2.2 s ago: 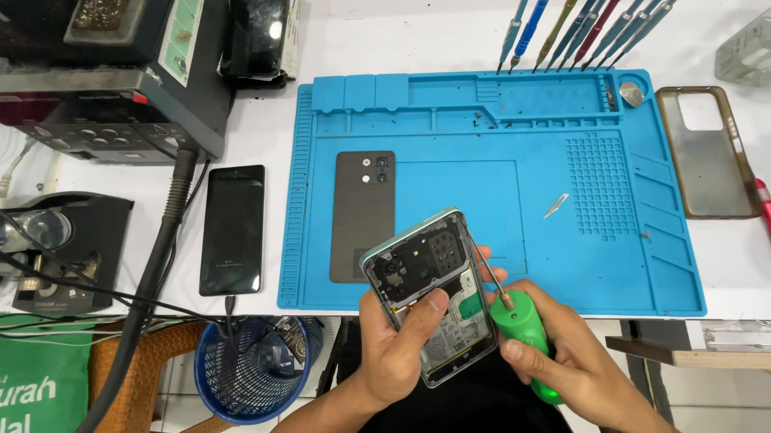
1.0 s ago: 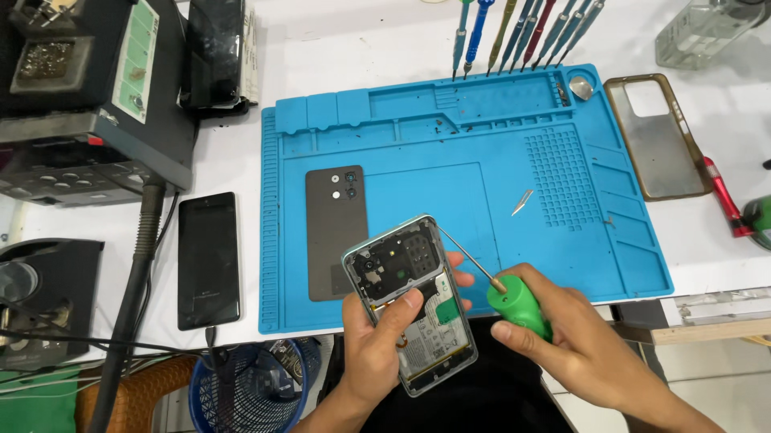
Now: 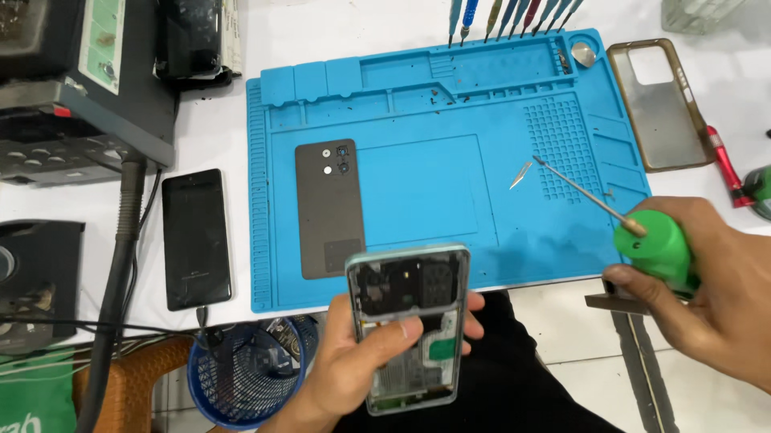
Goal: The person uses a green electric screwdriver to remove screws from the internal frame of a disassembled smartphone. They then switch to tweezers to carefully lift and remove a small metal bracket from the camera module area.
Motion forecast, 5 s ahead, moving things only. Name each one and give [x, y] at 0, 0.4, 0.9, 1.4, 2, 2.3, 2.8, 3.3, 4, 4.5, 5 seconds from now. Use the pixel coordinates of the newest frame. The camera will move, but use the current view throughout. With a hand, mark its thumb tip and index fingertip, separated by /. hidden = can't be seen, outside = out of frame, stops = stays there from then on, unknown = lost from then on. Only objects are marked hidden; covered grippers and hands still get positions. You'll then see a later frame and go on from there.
opened smartphone with exposed internals: [410, 330] [406, 320] [409, 327] [411, 328] [410, 330] [406, 330] [399, 306] [444, 227] stops
green electric screwdriver: [655, 249] [608, 273] [602, 266] [603, 263] [611, 256] [608, 254] [624, 246] [563, 302] [505, 327] [504, 366] [502, 353]
left hand: [418, 318]/[456, 279] [417, 302]/[453, 278] [420, 308]/[457, 282] [422, 311]/[458, 282] [421, 312]/[460, 292] [416, 310]/[455, 292] [409, 287]/[434, 266] [458, 201]/[432, 190] [448, 219]/[441, 228] [421, 288]/[420, 294] [399, 278]/[409, 284]
right hand: [618, 270]/[639, 220] [583, 300]/[589, 248] [581, 291]/[587, 243] [581, 292]/[590, 240] [590, 283]/[596, 235] [586, 278]/[592, 232] [590, 269]/[609, 223] [534, 304]/[523, 283] [477, 326]/[464, 309] [483, 417]/[468, 357] [470, 387]/[470, 344]

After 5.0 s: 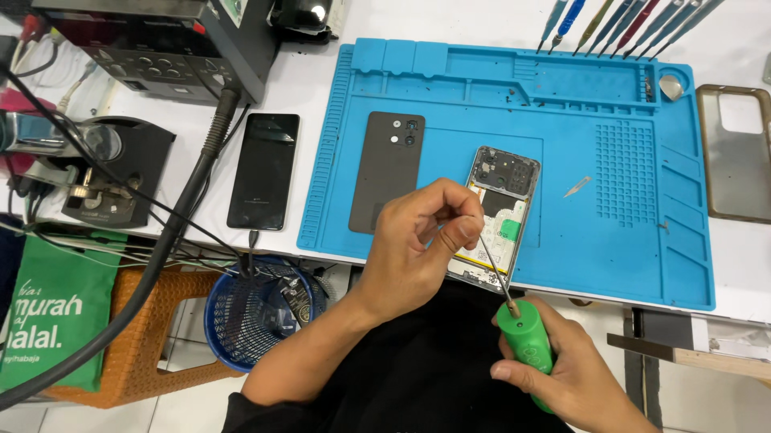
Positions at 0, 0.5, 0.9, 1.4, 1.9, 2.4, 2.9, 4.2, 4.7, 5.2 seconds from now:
green electric screwdriver: [528, 344] [521, 340] [521, 338] [517, 343] [536, 329] [604, 301] [595, 302] [597, 303] [590, 300] [540, 263]
left hand: [476, 217]/[475, 234] [479, 235]/[497, 232] [484, 237]/[481, 239] [483, 237]/[480, 244] [399, 159]/[397, 162] [519, 75]/[498, 83] [454, 148]/[444, 167] [489, 199]/[471, 187] [494, 213]/[474, 189] [491, 218]/[472, 210]
right hand: [490, 365]/[497, 330] [479, 355]/[490, 325] [481, 356]/[490, 325] [481, 367]/[488, 332] [499, 345]/[506, 311] [572, 288]/[572, 275] [570, 277]/[567, 269] [603, 262]/[572, 259] [597, 259]/[570, 255] [518, 229]/[512, 225]

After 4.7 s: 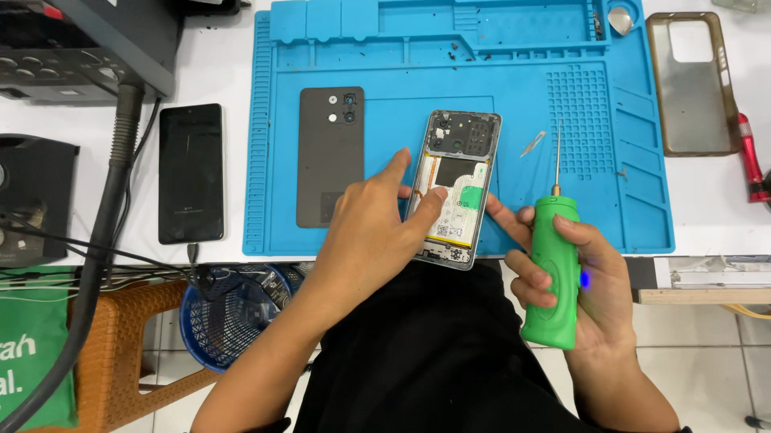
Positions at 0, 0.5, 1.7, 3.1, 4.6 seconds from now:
opened smartphone with exposed internals: [453, 189] [448, 184] [413, 242] [415, 286] [413, 295]
green electric screwdriver: [553, 267] [499, 234] [507, 273] [524, 278] [547, 271]
left hand: [442, 190]/[421, 163] [441, 195]/[421, 187] [382, 192]/[428, 139] [420, 233]/[452, 207] [420, 239]/[453, 215]
right hand: [556, 223]/[529, 221] [472, 202]/[467, 196] [498, 256]/[471, 219] [492, 300]/[497, 237] [513, 295]/[519, 233]

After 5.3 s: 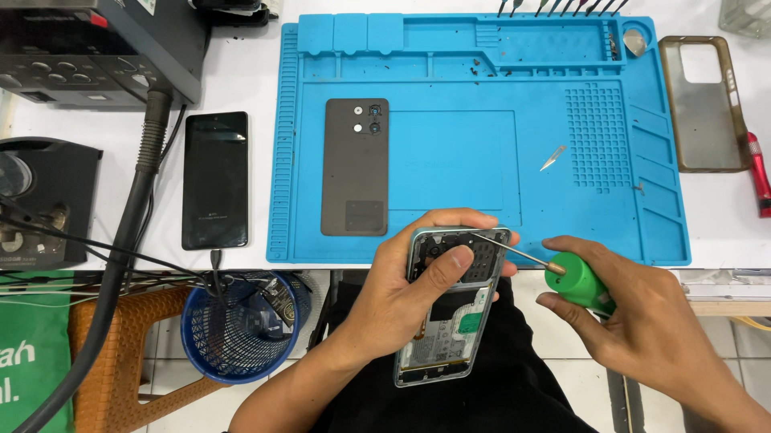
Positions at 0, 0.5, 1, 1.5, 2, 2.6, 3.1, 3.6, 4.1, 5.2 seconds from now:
opened smartphone with exposed internals: [449, 307] [447, 308] [448, 307] [445, 305] [443, 302] [441, 298] [442, 304] [439, 305] [443, 308] [477, 301]
green electric screwdriver: [578, 283] [585, 282] [589, 282] [592, 282] [595, 282] [592, 283] [595, 284] [616, 268] [629, 267] [618, 235]
left hand: [469, 251]/[494, 228] [468, 250]/[493, 227] [467, 251]/[494, 216] [462, 247]/[493, 215] [457, 245]/[485, 210] [454, 242]/[481, 205] [458, 245]/[486, 213] [455, 242]/[488, 216] [460, 238]/[488, 210] [499, 237]/[518, 217]
right hand: [543, 305]/[549, 246] [550, 304]/[556, 245] [552, 304]/[556, 245] [556, 304]/[560, 247] [557, 304]/[564, 246] [554, 306]/[561, 250] [565, 305]/[572, 246] [591, 288]/[596, 230] [567, 281]/[597, 236] [537, 220]/[573, 214]

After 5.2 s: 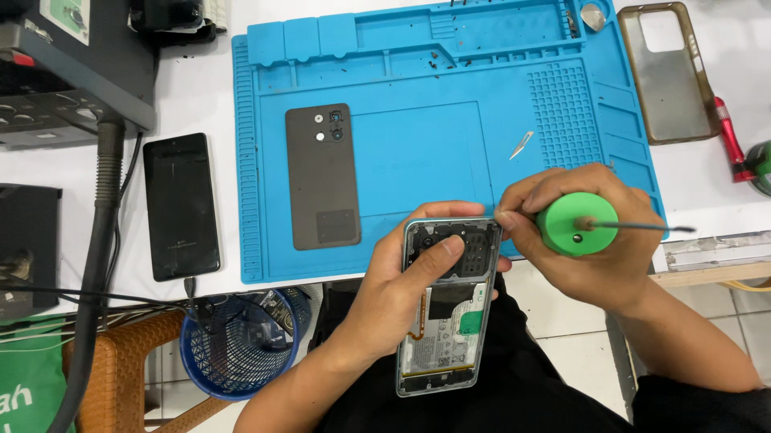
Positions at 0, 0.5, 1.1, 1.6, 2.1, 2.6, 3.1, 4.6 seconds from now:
opened smartphone with exposed internals: [446, 307] [443, 287] [435, 307] [433, 310] [415, 313] [419, 317] [416, 319] [425, 299]
green electric screwdriver: [578, 225] [581, 208] [598, 201] [574, 238] [592, 245] [609, 234] [611, 221] [523, 243]
left hand: [458, 239]/[480, 214] [458, 226]/[470, 200] [436, 226]/[464, 204] [433, 235]/[463, 208] [425, 247]/[457, 213] [433, 256]/[465, 223] [436, 253]/[469, 229] [448, 227]/[474, 213]
right hand: [499, 217]/[532, 207] [503, 212]/[537, 203] [529, 211]/[558, 196] [524, 264]/[536, 207] [574, 263]/[567, 209] [609, 246]/[584, 189] [611, 225]/[585, 174] [480, 227]/[482, 239]

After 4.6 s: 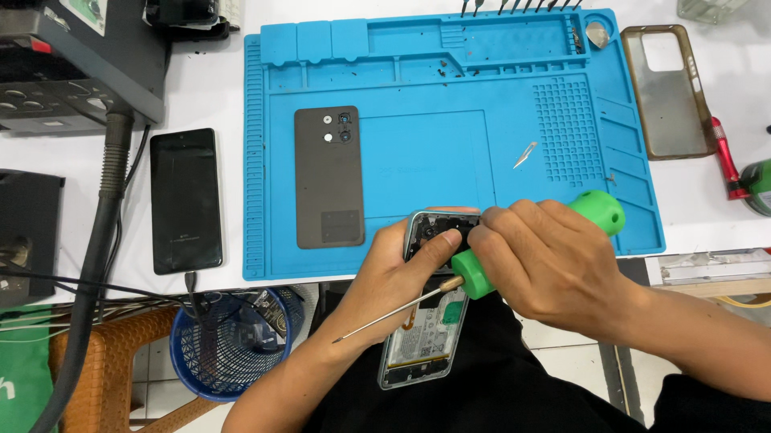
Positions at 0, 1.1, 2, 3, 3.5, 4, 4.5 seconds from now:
opened smartphone with exposed internals: [430, 300] [420, 271] [414, 272] stops
green electric screwdriver: [530, 247] [528, 247] [517, 239] [527, 238] [520, 235] stops
left hand: [455, 229]/[480, 217] [441, 209]/[466, 198] [429, 205]/[462, 200] [447, 227]/[464, 202] [435, 212]/[463, 202] stops
right hand: [489, 229]/[489, 242] [510, 268]/[485, 201] [498, 266]/[471, 204] [513, 264]/[481, 205] [507, 260]/[472, 206] stops

